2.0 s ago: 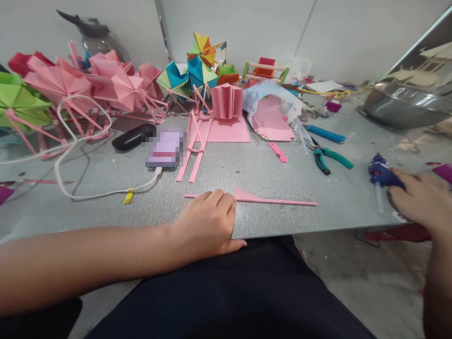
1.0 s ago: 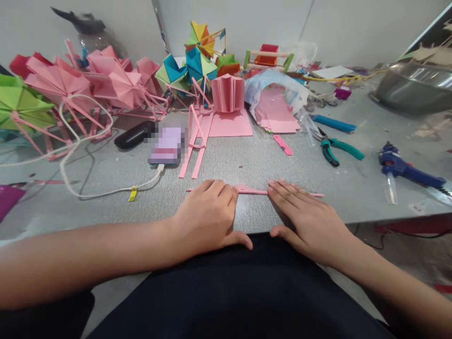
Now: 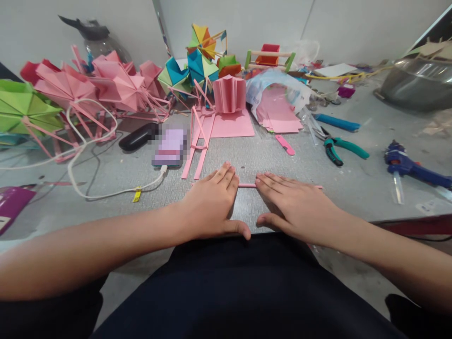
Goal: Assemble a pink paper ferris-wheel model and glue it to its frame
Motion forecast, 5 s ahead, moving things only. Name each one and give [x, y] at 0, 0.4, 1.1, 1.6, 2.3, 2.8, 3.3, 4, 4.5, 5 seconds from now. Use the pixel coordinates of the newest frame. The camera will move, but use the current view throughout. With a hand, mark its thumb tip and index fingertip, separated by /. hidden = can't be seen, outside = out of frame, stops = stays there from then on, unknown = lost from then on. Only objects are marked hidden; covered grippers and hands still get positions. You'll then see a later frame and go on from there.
rolled pink paper tube: [252, 186] [251, 181] [250, 161] [253, 131] [245, 166] [253, 158] [254, 160] [258, 165] [251, 164] [256, 163]
left hand: [253, 240]/[237, 179] [251, 230]/[238, 172] [233, 176]/[232, 162] [224, 159]/[226, 172] [246, 180]/[236, 189] [231, 159]/[238, 179] [242, 175]/[238, 183] [238, 168]/[244, 175] [239, 169]/[240, 188] [235, 166]/[226, 175]
right hand: [255, 215]/[251, 184] [254, 216]/[250, 174] [263, 159]/[258, 164] [245, 149]/[247, 152] [242, 169]/[242, 169] [238, 166]/[243, 167] [242, 171]/[243, 171] [238, 173]/[250, 177] [243, 167]/[245, 170] [247, 165]/[252, 169]

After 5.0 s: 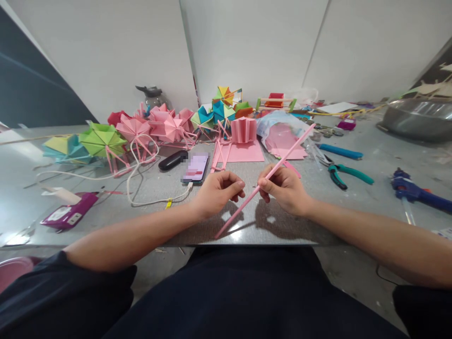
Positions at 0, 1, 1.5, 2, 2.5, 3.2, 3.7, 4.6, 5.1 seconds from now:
rolled pink paper tube: [265, 181] [264, 182] [263, 183] [263, 183] [263, 184] [263, 184] [258, 186] [256, 188] [251, 188]
left hand: [249, 184]/[241, 190] [247, 186]/[242, 195] [244, 172]/[246, 194] [250, 192]/[241, 202] [246, 178]/[232, 201] [247, 188]/[245, 195] [255, 202]/[252, 206] [255, 201]/[250, 208] [254, 197]/[247, 203]
right hand: [258, 181]/[262, 186] [259, 180]/[263, 187] [258, 181]/[263, 187] [258, 182]/[262, 188] [258, 182]/[262, 188] [257, 184]/[263, 189] [251, 188]/[258, 190] [256, 182]/[254, 184] [260, 174]/[260, 181]

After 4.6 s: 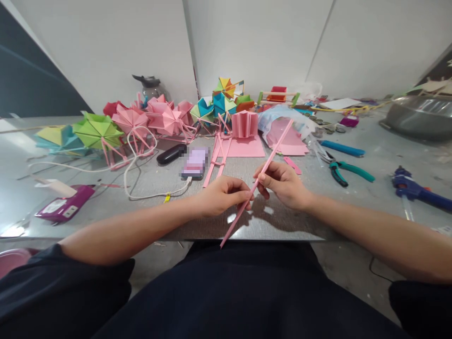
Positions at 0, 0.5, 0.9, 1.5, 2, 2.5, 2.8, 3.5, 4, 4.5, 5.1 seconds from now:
rolled pink paper tube: [256, 183] [252, 183] [253, 180] [253, 177] [248, 178] [244, 178] [244, 181] [241, 181] [242, 174] stops
left hand: [255, 196]/[249, 203] [254, 192]/[246, 198] [253, 186]/[248, 195] [251, 184]/[241, 195] [247, 180]/[239, 196] [247, 176]/[241, 193] [247, 178]/[242, 195] [246, 178]/[238, 192] [246, 175]/[235, 187] stops
right hand: [257, 177]/[255, 179] [261, 169]/[261, 176] [264, 161]/[264, 169] [264, 159]/[265, 168] [298, 124]/[299, 133] [269, 151]/[268, 160] [267, 156]/[269, 160] [298, 121]/[303, 133] [276, 215]/[252, 182] [262, 212]/[245, 188] [272, 208]/[249, 184]

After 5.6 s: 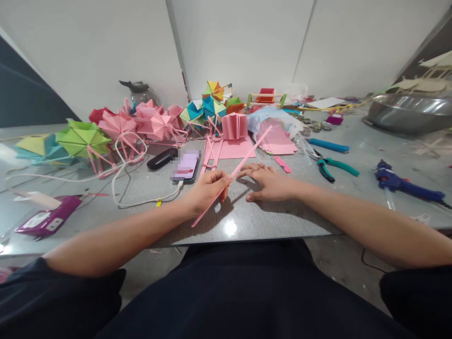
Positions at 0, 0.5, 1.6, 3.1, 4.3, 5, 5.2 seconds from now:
pink folding craft knife: [282, 164] [282, 164] hidden [254, 182] [240, 185] [254, 179] [261, 181]
left hand: [235, 178]/[226, 191] [235, 177]/[226, 190] [233, 176]/[225, 189] [231, 187]/[233, 188] [240, 195]/[235, 201] [234, 186]/[227, 191] [235, 191]/[229, 195]
right hand: [246, 200]/[235, 180] [239, 196]/[235, 179] [260, 166]/[266, 170] [248, 186]/[256, 187] [232, 190]/[242, 198] [245, 181]/[262, 191] [254, 187]/[257, 188]

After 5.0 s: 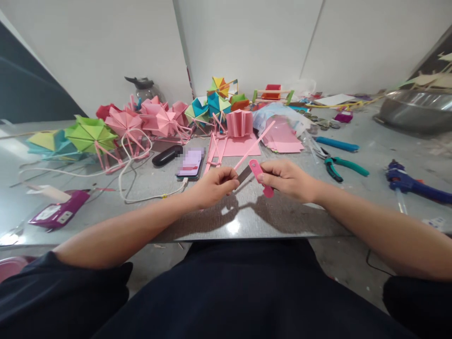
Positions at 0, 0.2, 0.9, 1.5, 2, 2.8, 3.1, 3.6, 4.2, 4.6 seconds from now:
pink folding craft knife: [261, 177] [267, 179] [267, 187] [276, 190] [268, 189] [270, 188] [276, 186] [275, 189] [270, 188] [266, 187]
right hand: [251, 178]/[268, 189] [260, 185]/[262, 186] [261, 193]/[269, 191] [273, 198]/[276, 195] [267, 197]/[268, 193] [270, 194]/[271, 193] [275, 193]/[276, 190] [273, 195]/[276, 194] [270, 194]/[271, 193] [266, 193]/[267, 192]

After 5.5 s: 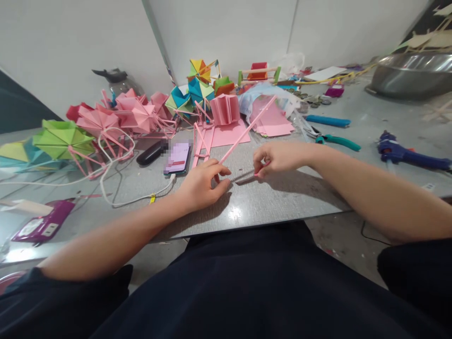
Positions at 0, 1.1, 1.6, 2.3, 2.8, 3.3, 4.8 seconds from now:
left hand: [227, 180]/[229, 179] [229, 186]/[228, 178] [230, 187]/[229, 178] [244, 191]/[233, 180] [239, 188]/[233, 175] [236, 188]/[231, 172] [239, 183]/[231, 169]
right hand: [259, 179]/[260, 179] [259, 179]/[262, 178] [258, 180]/[258, 179] [261, 185]/[262, 184] [257, 185]/[257, 184] [253, 186]/[255, 183] [257, 183]/[259, 181]

